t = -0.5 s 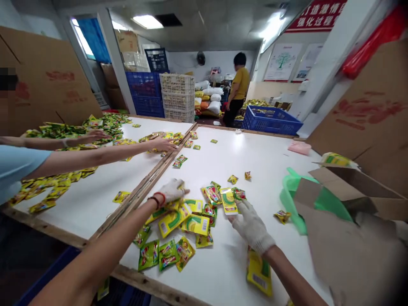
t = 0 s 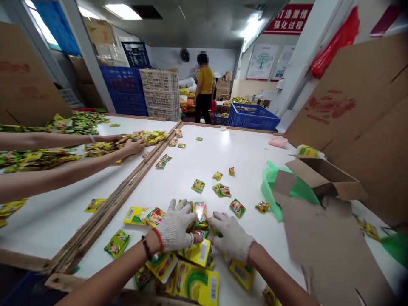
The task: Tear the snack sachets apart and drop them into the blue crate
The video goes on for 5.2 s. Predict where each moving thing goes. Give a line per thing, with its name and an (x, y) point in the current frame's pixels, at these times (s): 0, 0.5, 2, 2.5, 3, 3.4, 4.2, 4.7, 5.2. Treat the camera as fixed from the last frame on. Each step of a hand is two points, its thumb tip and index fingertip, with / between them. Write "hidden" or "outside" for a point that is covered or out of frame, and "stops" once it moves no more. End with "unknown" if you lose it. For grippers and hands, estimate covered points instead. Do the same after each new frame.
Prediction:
yellow snack box: (242, 272) (261, 281) (243, 287) (244, 288) (244, 290) (245, 290) (244, 290) (245, 288) (249, 282)
yellow snack box: (196, 252) (193, 243) stops
left hand: (202, 237)/(199, 219) (238, 277)/(249, 265) (241, 272)/(238, 266) (242, 281)/(234, 256) (241, 279)/(239, 265) (240, 281)/(236, 262) (241, 277)/(238, 264) (236, 270)/(238, 276) (248, 284)/(246, 268)
right hand: (214, 232)/(209, 214) (273, 258)/(265, 255) (253, 264)/(245, 247) (247, 262)/(236, 256) (256, 280)/(238, 264) (254, 279)/(236, 269) (248, 270)/(238, 268) (253, 272)/(241, 265) (257, 269)/(255, 267)

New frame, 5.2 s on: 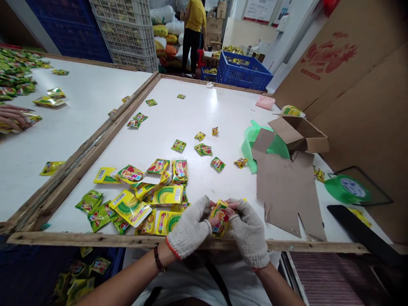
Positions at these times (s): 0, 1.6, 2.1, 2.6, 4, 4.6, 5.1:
yellow snack box: hidden (227, 215) (232, 198) (222, 213) (216, 223) stops
left hand: (218, 219)/(218, 209) (110, 252)/(131, 229) (227, 237)/(214, 195) (222, 212)/(216, 217) (212, 216)/(211, 200) (212, 216)/(214, 207) (217, 222)/(216, 212)
right hand: (228, 209)/(226, 208) (240, 222)/(220, 203) (236, 186)/(233, 177) (230, 214)/(231, 201) (222, 208)/(216, 206) (228, 219)/(214, 209) (225, 220)/(219, 211)

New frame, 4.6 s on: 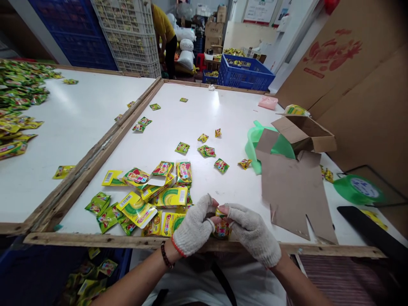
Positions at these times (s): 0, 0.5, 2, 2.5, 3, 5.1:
yellow snack box: (171, 224) (171, 224) (182, 226) (192, 216) (202, 220) hidden
left hand: (217, 217)/(219, 208) (222, 223)/(221, 213) (102, 278)/(118, 242) (177, 222)/(167, 204) unknown
right hand: (233, 220)/(219, 210) (230, 221)/(224, 212) (196, 221)/(195, 216) (205, 217)/(208, 212) (215, 214)/(217, 206) (183, 206)/(176, 187)

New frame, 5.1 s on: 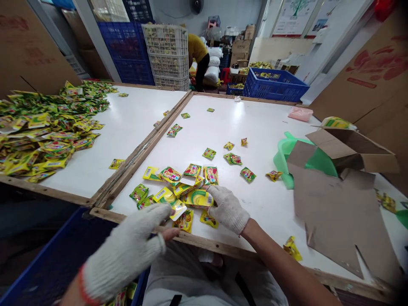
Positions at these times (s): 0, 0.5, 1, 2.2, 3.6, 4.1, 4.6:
yellow snack box: (200, 198) (222, 217) (227, 225) (222, 228) hidden hidden hidden
yellow snack box: (191, 173) (191, 173) (191, 173) (191, 173) (222, 206) (225, 225) (224, 227)
left hand: (170, 229)/(170, 221) (220, 208)/(214, 194) (222, 219)/(223, 211) (212, 222)/(224, 218) unknown
right hand: (211, 207)/(205, 188) (235, 223)/(228, 212) (237, 219)/(229, 215) (236, 223)/(224, 218) (231, 205)/(228, 208) (234, 221)/(233, 214) (235, 215)/(227, 212)

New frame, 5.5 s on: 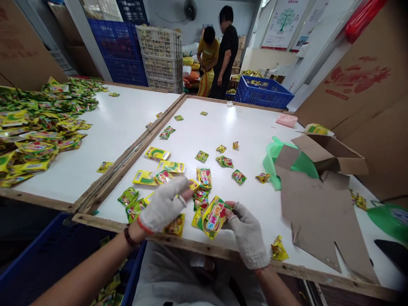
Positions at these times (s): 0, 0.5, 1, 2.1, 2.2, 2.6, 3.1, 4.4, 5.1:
yellow snack box: (190, 186) (201, 188) (214, 226) (216, 230) (216, 230) (180, 224) (139, 238) hidden hidden
yellow snack box: (204, 178) (204, 178) (204, 178) (204, 178) (204, 178) (204, 178) (201, 176) (211, 228) (209, 230)
left hand: (192, 192)/(196, 186) (196, 190)/(199, 185) (208, 219)/(210, 217) (213, 223)/(215, 213) (213, 223)/(216, 219) (174, 212)/(186, 201) (132, 222)/(149, 214) (208, 217)/(209, 214) (206, 225)/(214, 225)
right hand: (224, 214)/(217, 208) (216, 212)/(216, 207) (224, 221)/(223, 212) (227, 225)/(212, 217) (229, 230)/(214, 217) (217, 188)/(215, 180) (196, 183)/(208, 162) (221, 216)/(214, 214) (223, 226)/(214, 218)

